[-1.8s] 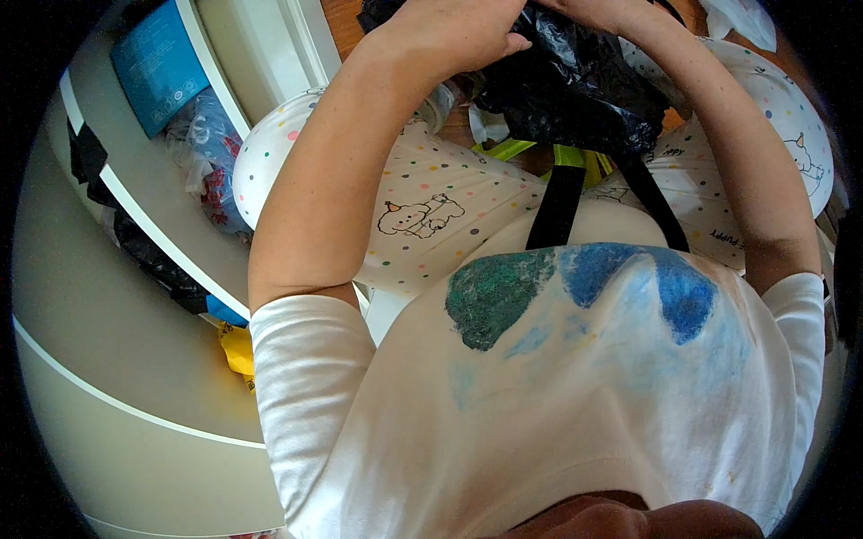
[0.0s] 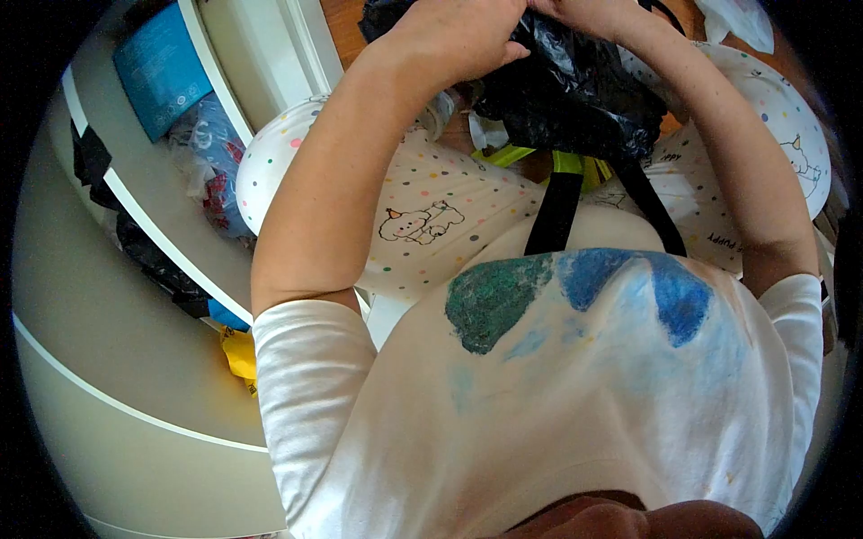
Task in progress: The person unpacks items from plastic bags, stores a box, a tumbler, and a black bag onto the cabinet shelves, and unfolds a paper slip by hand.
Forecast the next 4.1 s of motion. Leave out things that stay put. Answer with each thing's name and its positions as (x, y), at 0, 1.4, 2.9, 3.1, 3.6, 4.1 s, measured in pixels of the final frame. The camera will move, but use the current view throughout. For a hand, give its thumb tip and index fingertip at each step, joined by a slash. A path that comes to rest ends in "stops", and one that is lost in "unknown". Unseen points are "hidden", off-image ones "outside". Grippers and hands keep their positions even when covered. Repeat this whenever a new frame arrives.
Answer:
large black plastic bag: (566, 84) (557, 64) outside outside outside outside

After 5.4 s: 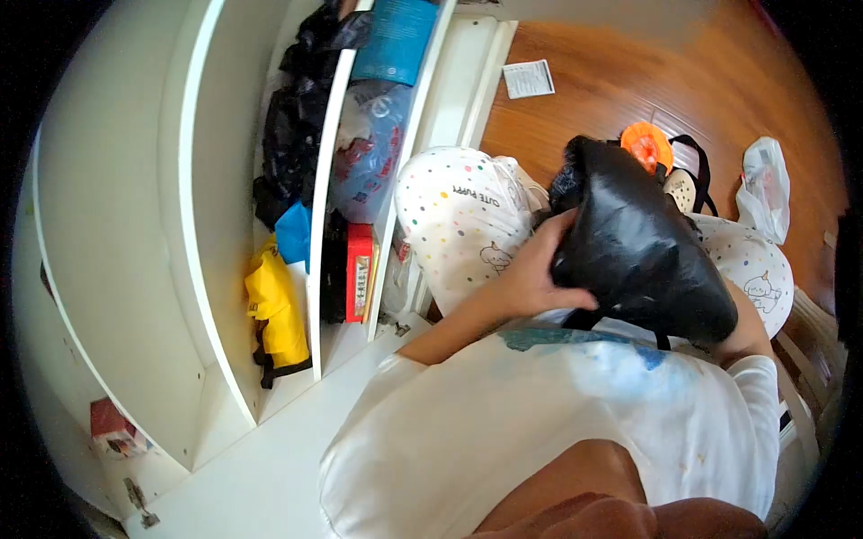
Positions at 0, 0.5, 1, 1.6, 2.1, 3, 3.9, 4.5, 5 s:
large black plastic bag: (636, 245) (694, 248) (655, 190) (657, 219) (634, 195) (386, 48) (391, 42) (366, 78) (298, 134)
left hand: (590, 299)/(576, 205) (639, 274)/(592, 168) (602, 217)/(589, 176) (647, 249)/(624, 181) (649, 254)/(651, 216) (302, 34)/(281, 11) (384, 98)/(352, 89) (339, 108)/(331, 85) (272, 138)/(266, 135)
right hand: (623, 205)/(595, 206) (708, 232)/(670, 204) (792, 199)/(737, 145) (658, 200)/(631, 183) (644, 202)/(632, 178) (603, 226)/(610, 213) (605, 236)/(611, 217) (610, 235)/(619, 222) (610, 235)/(617, 224)

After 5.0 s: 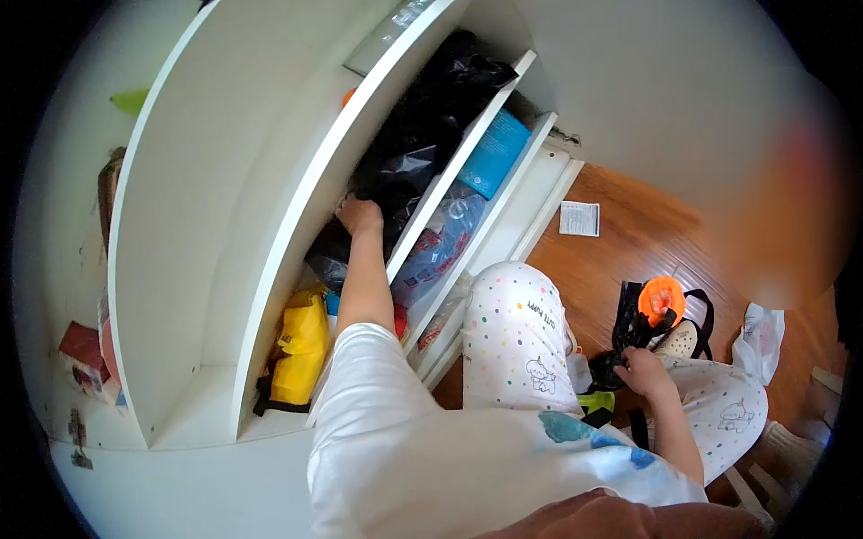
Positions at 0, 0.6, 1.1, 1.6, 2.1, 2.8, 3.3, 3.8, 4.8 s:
large black plastic bag: (384, 202) (351, 246) (361, 256) stops
small black plastic bag: (624, 331) (624, 331) (624, 331) (624, 331) (623, 334) (693, 312) (690, 289) (655, 261) (492, 136)
left hand: (360, 194)/(354, 188) (384, 243)/(367, 224) (562, 230)/(554, 204) (602, 277)/(601, 256) (604, 272)/(601, 251) (657, 333)/(661, 267) (663, 304)/(674, 293) (661, 289)/(661, 281) (436, 169)/(450, 132)
right hand: (619, 368)/(627, 359) (613, 368)/(621, 362) (602, 393)/(608, 387) (627, 355)/(636, 339) (638, 323)/(643, 323) (741, 305)/(716, 292) (723, 308)/(705, 307) (657, 321)/(659, 312) (633, 345)/(637, 339)

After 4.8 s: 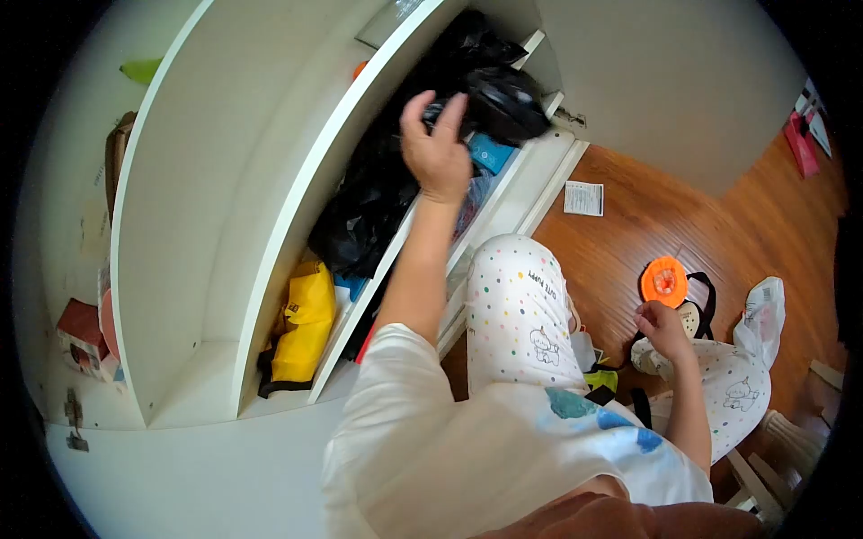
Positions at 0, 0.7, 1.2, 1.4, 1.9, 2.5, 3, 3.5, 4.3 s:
small black plastic bag: (502, 104) hidden hidden hidden (428, 110) stops
white paper slip: (583, 350) (583, 350) (583, 350) (583, 350) (583, 350) (583, 350) (583, 350) (574, 349) (612, 251)
left hand: (447, 135)/(461, 99) (406, 123)/(397, 116) (473, 149)/(461, 128) (595, 163)/(595, 140) (623, 244)/(625, 225) (621, 244)/(619, 224) (614, 246)/(614, 226) (601, 251)/(605, 227) (619, 258)/(623, 224)
right hand: (638, 319)/(642, 314) (632, 330)/(638, 327) (631, 340)/(636, 337) (627, 343)/(632, 341) (624, 341)/(630, 335) (640, 327)/(646, 323) (637, 329)/(642, 323) (602, 353)/(597, 351) (626, 242)/(618, 248)

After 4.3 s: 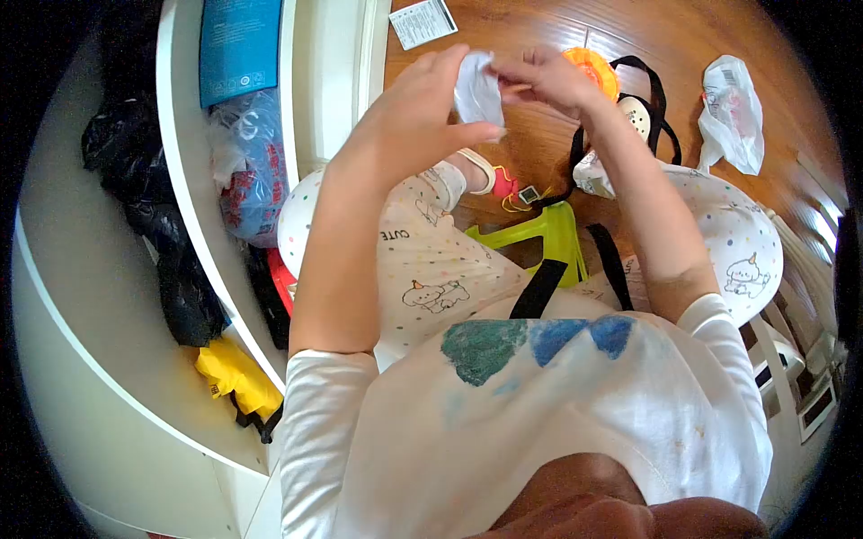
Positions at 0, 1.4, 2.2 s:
white paper slip: (477, 92) (545, 108) (536, 111)
left hand: (484, 118)/(467, 56) (482, 86)/(512, 52) (475, 90)/(510, 39)
right hand: (494, 69)/(488, 79) (582, 130)/(574, 124) (575, 130)/(565, 127)

